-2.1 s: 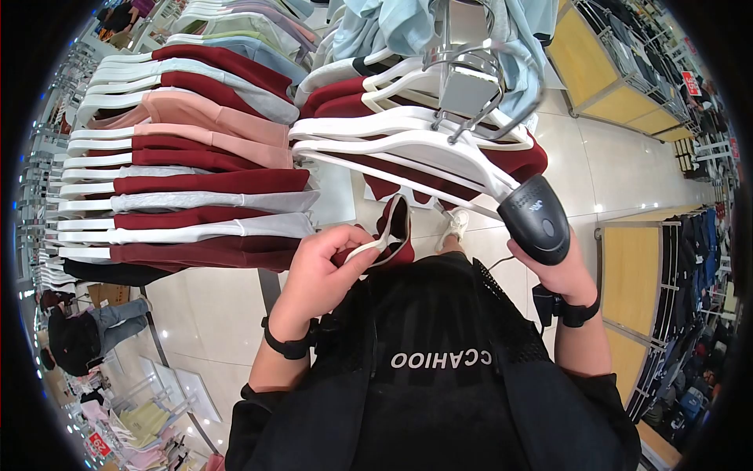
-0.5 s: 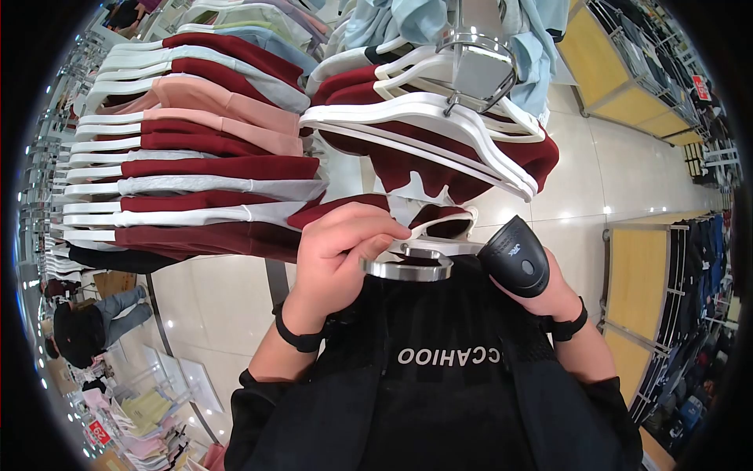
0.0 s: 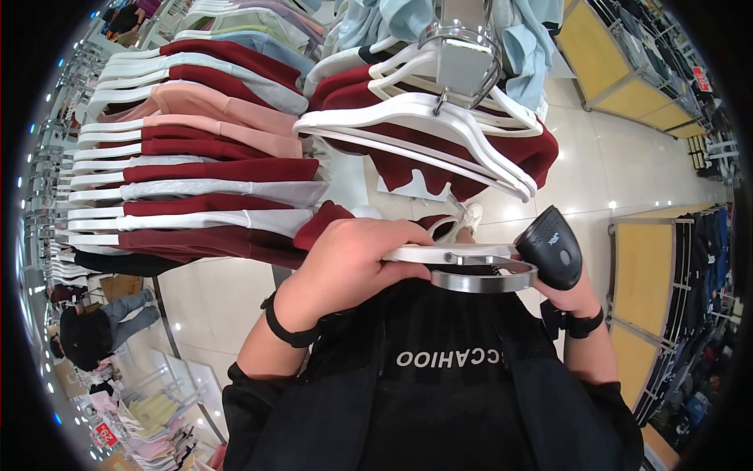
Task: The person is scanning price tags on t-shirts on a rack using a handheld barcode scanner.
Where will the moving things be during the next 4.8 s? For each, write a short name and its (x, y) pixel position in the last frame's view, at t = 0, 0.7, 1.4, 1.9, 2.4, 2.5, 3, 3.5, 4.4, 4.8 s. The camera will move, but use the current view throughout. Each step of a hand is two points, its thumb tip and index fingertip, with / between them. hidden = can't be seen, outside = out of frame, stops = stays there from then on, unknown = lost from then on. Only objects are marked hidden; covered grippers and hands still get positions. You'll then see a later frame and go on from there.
black barcode scanner: (551, 248) (631, 242) (662, 221) (616, 229) (606, 254) (620, 227) (521, 220) (625, 180) (497, 220) (587, 186)
dark red t-shirt with cream collar: (329, 221) (460, 212) (494, 266) (537, 269) (496, 233) (491, 233) (478, 242) (525, 218) (485, 249) (539, 223)
white hanger with metal hook: (453, 253) (545, 261) (603, 234) (557, 246) (499, 285) (511, 298) (533, 334) (470, 237) (544, 343) (462, 276)
left hand: (419, 269)/(423, 238) (445, 253)/(484, 240) (479, 231)/(530, 222) (498, 253)/(551, 228) (467, 287)/(504, 272) (467, 297)/(510, 283) (497, 324)/(542, 311) (459, 261)/(454, 228) (519, 333)/(543, 319) (451, 288)/(454, 255)
right hand: (524, 273)/(525, 234) (598, 267)/(603, 250) (637, 243)/(645, 235) (593, 254)/(595, 221) (593, 279)/(577, 241) (600, 261)/(588, 221) (524, 242)/(518, 207) (604, 203)/(606, 193) (511, 232)/(503, 206) (583, 215)/(581, 194)

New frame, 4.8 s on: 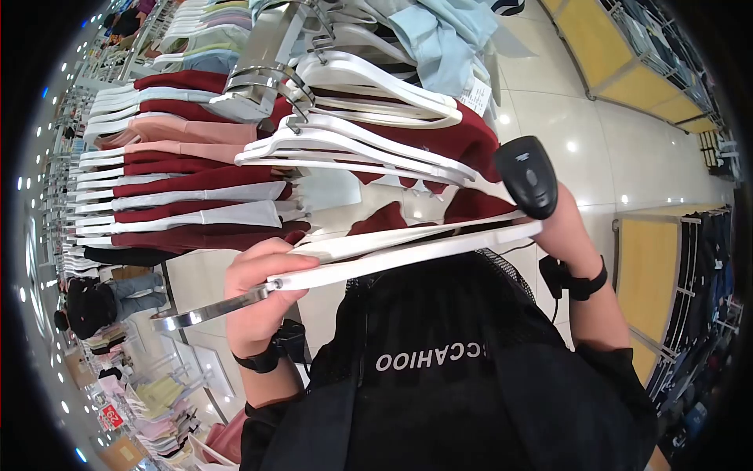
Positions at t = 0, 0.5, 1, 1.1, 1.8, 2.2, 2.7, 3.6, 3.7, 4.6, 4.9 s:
black barcode scanner: (527, 177) (542, 166) (574, 179) (559, 167) (489, 175) (588, 123) (618, 144) (659, 227) (645, 211) (453, 119) (463, 114)
dark red t-shirt with cream collar: (435, 221) (455, 224) (453, 259) (446, 267) (397, 252) (377, 238) (399, 218) (546, 241) (521, 228) (299, 125) (254, 115)
white hanger with metal hook: (324, 274) (396, 264) (344, 266) (343, 270) (332, 281) (361, 134) (436, 130) (576, 190) (556, 164) (302, 90) (285, 79)
white hanger with metal hook: (300, 141) (300, 141) (300, 141) (300, 141) (300, 141) (300, 141) (300, 141) (312, 165) (313, 167) (324, 150) (324, 150)
white hanger with metal hook: (312, 125) (312, 125) (312, 125) (312, 125) (312, 125) (312, 125) (312, 125) (319, 152) (320, 154) (323, 139) (323, 139)
left hand: (311, 285)/(315, 255) (359, 266)/(372, 239) (322, 267)/(319, 235) (321, 271)/(316, 235) (316, 249)/(305, 200) (272, 212)/(258, 183) (287, 186)/(269, 151) (272, 165)/(281, 144) (281, 172)/(291, 149) (272, 151)/(278, 130) (275, 124)/(271, 101)
right hand: (522, 211)/(520, 186) (532, 209)/(527, 186) (533, 220)/(530, 175) (541, 200)/(539, 156) (489, 213)/(467, 141) (572, 160)/(580, 91) (608, 166)/(619, 116) (653, 236)/(662, 209) (637, 219)/(644, 192) (446, 131)/(439, 104) (453, 129)/(450, 110)

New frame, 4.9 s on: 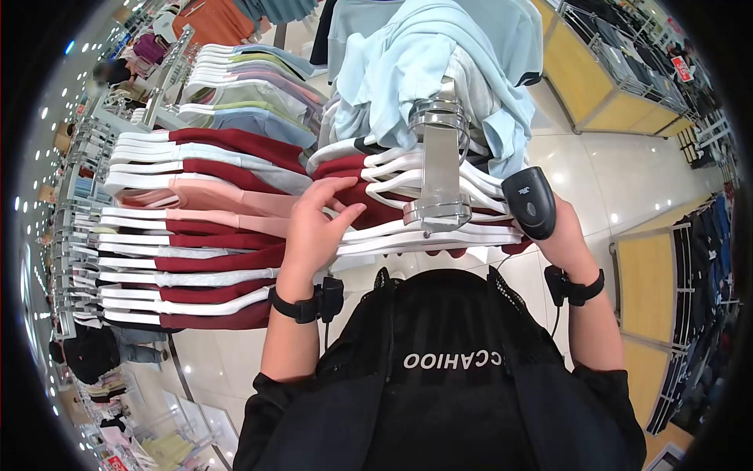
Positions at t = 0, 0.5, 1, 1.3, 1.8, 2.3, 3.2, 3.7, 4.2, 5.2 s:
black barcode scanner: (529, 203) (554, 210) (554, 213) (554, 212) (556, 215) (575, 222) outside hidden hidden (609, 233)
dark red t-shirt with cream collar: (394, 212) (425, 218) (428, 221) (426, 221) (425, 223) (415, 202) stops
light blue t-shirt: (418, 65) (418, 65) (418, 65) (418, 65) (418, 65) (418, 65) (426, 60) (426, 41) (592, 61) (493, 272)
left hand: (359, 205)/(352, 180) (355, 209)/(347, 197) (344, 219)/(337, 209) (340, 225)/(334, 217) (351, 237)/(343, 230) (359, 270)/(347, 263) (355, 304)/(357, 302) (355, 311)/(362, 308) (363, 309)/(361, 300) (501, 319)/(503, 275)
right hand: (522, 215)/(519, 198) (534, 226)/(541, 211) (535, 230)/(541, 216) (534, 229)/(541, 215) (539, 232)/(545, 223) (559, 231)/(561, 222) (424, 39)/outside outside unknown

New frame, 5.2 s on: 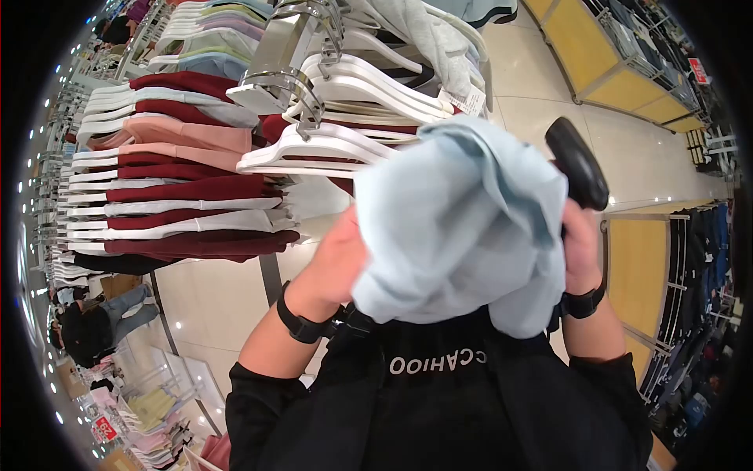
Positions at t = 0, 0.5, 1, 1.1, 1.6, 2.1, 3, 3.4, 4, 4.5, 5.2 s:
black barcode scanner: (576, 164) (575, 206) (531, 241) (560, 220) (614, 202) (644, 202) (515, 199) (532, 215) (507, 214) (465, 202) (422, 196)
light blue t-shirt: (461, 224) (427, 220) (418, 215) (447, 224) (490, 238) (507, 228) (433, 235) (400, 246) (391, 226) (336, 225) (312, 226)
left hand: (405, 248)/(417, 196) (276, 162)/(395, 138) (442, 246)/(455, 180) (464, 261)/(480, 185) (457, 263)/(472, 166) (441, 247)/(441, 227) (441, 289)/(436, 277) (324, 239)/(315, 227) (294, 226)/(294, 220) (276, 224)/(272, 239) (269, 240)/(276, 249)
right hand: (549, 198)/(538, 162) (532, 236)/(534, 188) (516, 272)/(516, 223) (517, 273)/(528, 201) (573, 222)/(585, 188) (613, 219)/(625, 183) (495, 213)/(506, 172) (513, 244)/(520, 212) (478, 250)/(481, 213) (437, 222)/(443, 178) (406, 228)/(404, 178)

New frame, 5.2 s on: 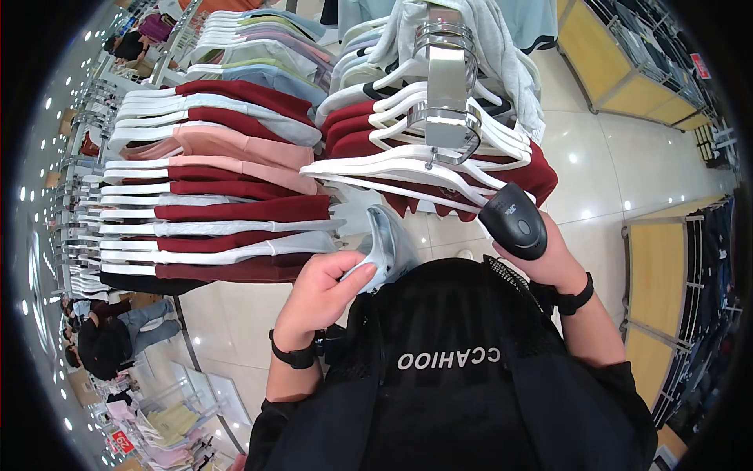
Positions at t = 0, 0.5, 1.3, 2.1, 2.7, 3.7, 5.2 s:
black barcode scanner: (513, 221) (589, 215) (497, 260) (490, 252) (601, 215) (605, 245) (617, 237)
light blue t-shirt: (386, 247) (350, 248) (373, 242) (434, 276) (493, 261) (484, 252) (472, 239)
white hanger with metal hook: (424, 172) (471, 166) (397, 288) (517, 325) (408, 293) (413, 253) (483, 196)
left hand: (372, 265)/(375, 274) (301, 234)/(334, 230) (386, 332)/(397, 275) (448, 343)/(481, 338) (408, 311)/(412, 284) (418, 265)/(412, 226) (384, 235)/(381, 198)
right hand: (498, 250)/(496, 205) (556, 240)/(557, 209) (495, 286)/(476, 252) (498, 275)/(482, 239) (584, 247)/(583, 218) (587, 268)/(591, 228) (586, 241)/(597, 218)

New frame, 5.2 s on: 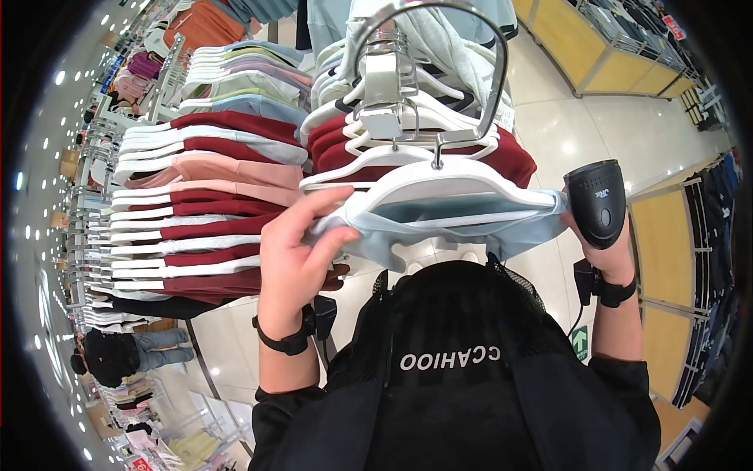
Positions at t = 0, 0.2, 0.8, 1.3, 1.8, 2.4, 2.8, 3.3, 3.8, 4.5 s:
black barcode scanner: (595, 204) (589, 201) (562, 206) (531, 203) (545, 192) (619, 210) (653, 243) (664, 240) (673, 222) (665, 254)
light blue t-shirt: (441, 224) (441, 224) (434, 231) (431, 228) (432, 211) (479, 213) (528, 227) (517, 222) (490, 202) (526, 226)
white hanger with metal hook: (438, 179) (431, 183) (422, 205) (432, 205) (436, 176) (549, 179) (592, 202) (603, 191) (604, 156) (607, 198)
left hand: (356, 228)/(349, 196) (351, 238)/(344, 203) (364, 228)/(360, 213) (373, 226)/(372, 213) (383, 217)/(375, 191) (362, 179)/(346, 150) (379, 171)/(366, 148) (421, 216)/(416, 187) (374, 217)/(369, 214) (352, 190)/(336, 180)
right hand: (565, 214)/(571, 188) (561, 210)/(565, 186) (537, 223)/(538, 193) (522, 217)/(518, 182) (535, 210)/(529, 167) (608, 218)/(610, 192) (644, 248)/(652, 220) (635, 239)/(645, 212) (642, 222)/(656, 195) (639, 256)/(654, 228)

